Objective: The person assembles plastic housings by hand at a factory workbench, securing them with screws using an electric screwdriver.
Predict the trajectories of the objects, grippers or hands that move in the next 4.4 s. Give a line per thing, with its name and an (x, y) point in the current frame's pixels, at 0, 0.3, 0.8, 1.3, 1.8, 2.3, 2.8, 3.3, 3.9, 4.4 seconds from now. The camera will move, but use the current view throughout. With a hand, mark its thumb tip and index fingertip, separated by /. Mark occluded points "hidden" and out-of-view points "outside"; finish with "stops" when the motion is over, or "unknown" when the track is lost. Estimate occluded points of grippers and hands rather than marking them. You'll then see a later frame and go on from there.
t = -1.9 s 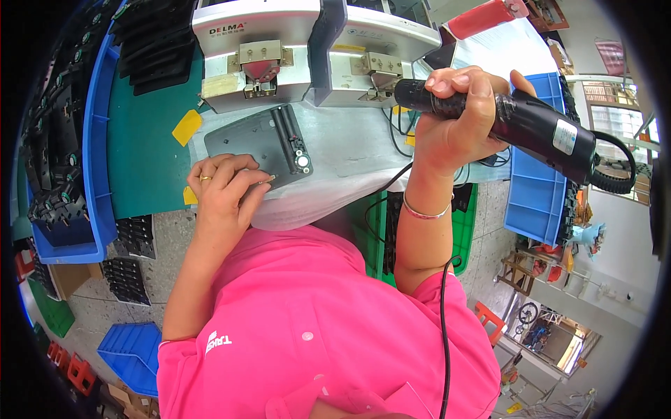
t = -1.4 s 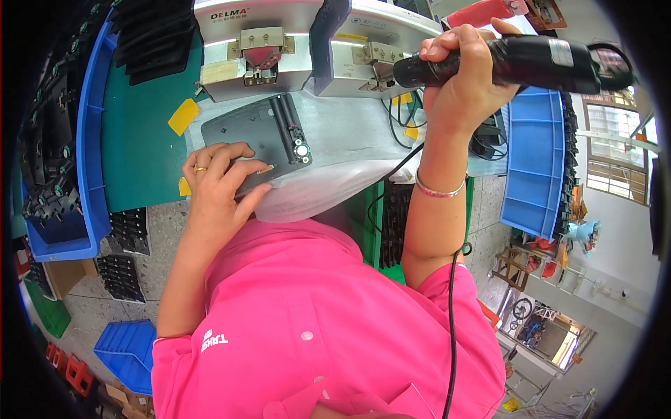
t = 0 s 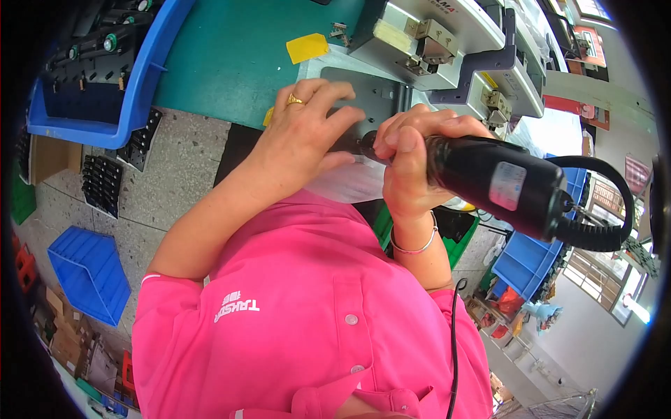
black electric screwdriver: (461, 170) (459, 169) (522, 205) (516, 197) (513, 189) (511, 187) (503, 177) (515, 193) (548, 129) (546, 127)
black plastic housing plate: (363, 107) (361, 116) (291, 84) hidden outside outside outside outside hidden hidden
black plastic housing plate: hidden hidden hidden hidden hidden hidden hidden hidden (332, 7) (350, 111)
left hand: (341, 155)/(355, 117) (332, 155)/(351, 97) (262, 154)/(253, 79) unknown
right hand: (394, 125)/(441, 114) (398, 138)/(446, 123) (519, 190)/(543, 174) (503, 177)/(527, 163) (500, 167)/(521, 157) (499, 165)/(523, 149) (493, 154)/(514, 141) (506, 170)/(530, 157) (545, 90)/(568, 94) (543, 86)/(567, 90)

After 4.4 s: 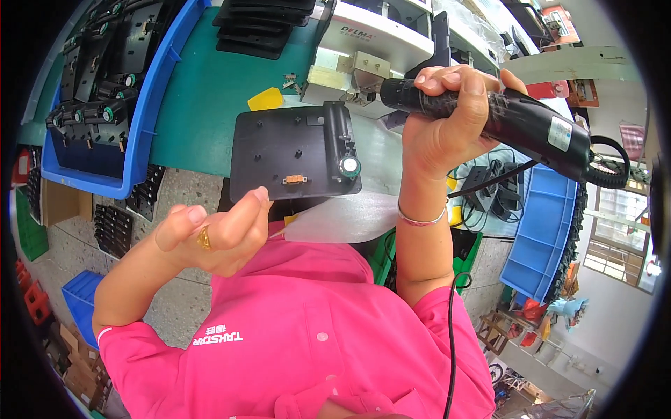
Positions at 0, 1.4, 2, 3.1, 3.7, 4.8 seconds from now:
black electric screwdriver: (491, 115) (461, 153) (449, 150) (447, 157) (452, 192) (458, 187)
left hand: (248, 208)/(250, 208) (328, 193)/(335, 188) (328, 186)/(340, 182) (341, 181)/(341, 162) (345, 177)/(344, 154) (342, 171)/(354, 149)
right hand: (471, 73)/(507, 68) (441, 128)/(474, 98) (413, 127)/(448, 98) (415, 134)/(453, 104) (436, 169)/(483, 149) (452, 172)/(494, 138)

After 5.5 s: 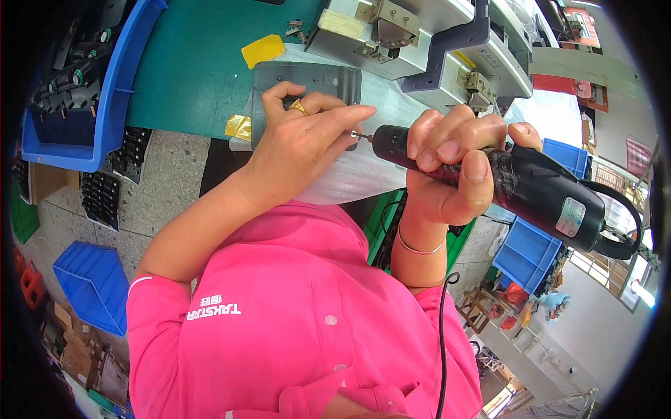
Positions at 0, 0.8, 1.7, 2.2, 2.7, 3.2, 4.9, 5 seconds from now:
black electric screwdriver: (491, 176) (478, 149) (545, 128) (534, 74) (524, 19) (495, 164) (453, 188) (454, 187)
left hand: (349, 138)/(374, 112) (338, 148)/(348, 141) (340, 147)/(350, 143) (339, 146)/(348, 142) (334, 134)/(345, 126) (336, 135)/(353, 130) stops
right hand: (482, 156)/(531, 119) (450, 110)/(501, 88) (559, 89)/(590, 92) (505, 18)/(550, 26) outside (466, 137)/(507, 109) (407, 137)/(482, 126) (411, 135)/(488, 120)

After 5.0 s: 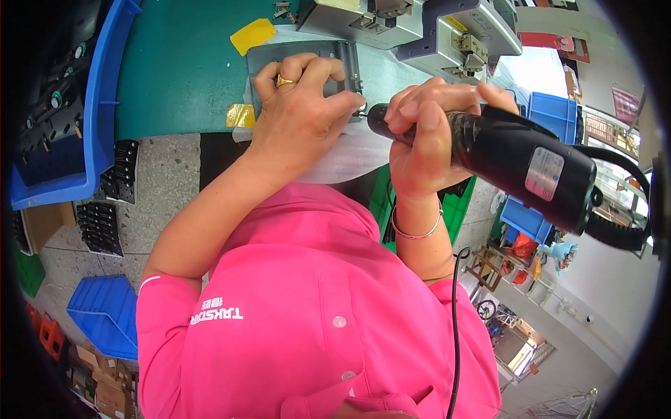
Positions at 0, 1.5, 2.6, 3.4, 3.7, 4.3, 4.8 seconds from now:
black electric screwdriver: (474, 145) (561, 122) (556, 122) (527, 116) (480, 112) (452, 98) (436, 77)
left hand: (343, 110)/(356, 105) (299, 141)/(290, 58) (308, 139)/(296, 61) (305, 144)/(313, 106) (305, 143)/(312, 122) (311, 138)/(315, 119) (306, 126)/(306, 115)
right hand: (427, 98)/(495, 79) (558, 89)/(580, 93) (556, 93)/(577, 98) (531, 99)/(552, 75) (431, 83)/(475, 49) (374, 74)/(420, 37) (352, 75)/(397, 38)

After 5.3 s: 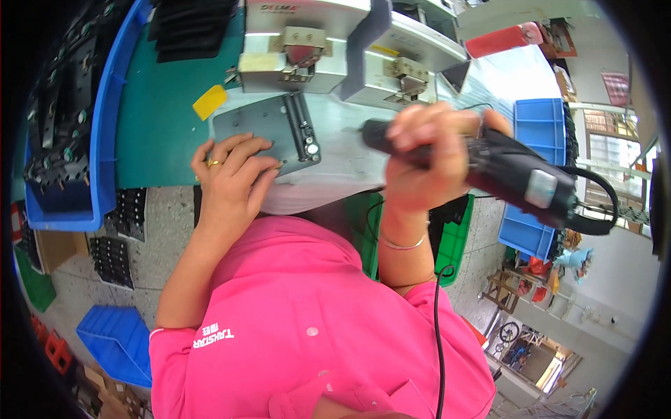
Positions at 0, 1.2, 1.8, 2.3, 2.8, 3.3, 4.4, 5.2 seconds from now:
black electric screwdriver: (477, 162) (483, 132) (355, 152) (335, 156) (346, 133) (405, 141) (366, 133) (450, 158)
black plastic housing plate: (266, 137) (274, 136) (272, 135) (271, 136) (273, 134) (274, 136) (276, 138) (221, 144)
left hand: (271, 174)/(271, 167) (273, 178)/(269, 161) (284, 180)/(274, 163) (286, 181)/(278, 161) (287, 176)/(278, 153) (283, 179)/(284, 167) (285, 178)/(284, 161) (226, 199)/(201, 137)
right hand: (446, 126)/(498, 102) (477, 102)/(508, 80) (300, 134)/(350, 85) (280, 141)/(329, 104) (286, 133)/(328, 76) (371, 124)/(418, 76) (294, 127)/(330, 73) (435, 141)/(466, 106)

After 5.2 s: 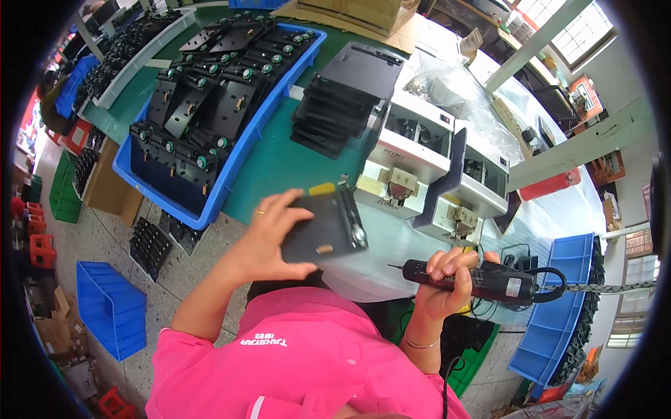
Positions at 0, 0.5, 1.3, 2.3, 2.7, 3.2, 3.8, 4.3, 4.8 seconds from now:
black electric screwdriver: (472, 281) (464, 273) (459, 255) (489, 224) (479, 210) (477, 211) (472, 186) (459, 252) (444, 248)
black plastic housing plate: (322, 226) (298, 172) (292, 176) stops
black plastic housing plate: hidden hidden hidden hidden (303, 228) (339, 244) (344, 233) stops
left hand: (307, 264)/(310, 215) (297, 206)/(277, 160) (193, 118)/(156, 85) unknown
right hand: (464, 267)/(492, 245) (447, 258)/(477, 242) (449, 239)/(474, 225) (481, 198)/(517, 187) (460, 181)/(499, 172) (460, 181)/(501, 171) (446, 168)/(478, 147) (444, 232)/(475, 211) (421, 228)/(453, 203)

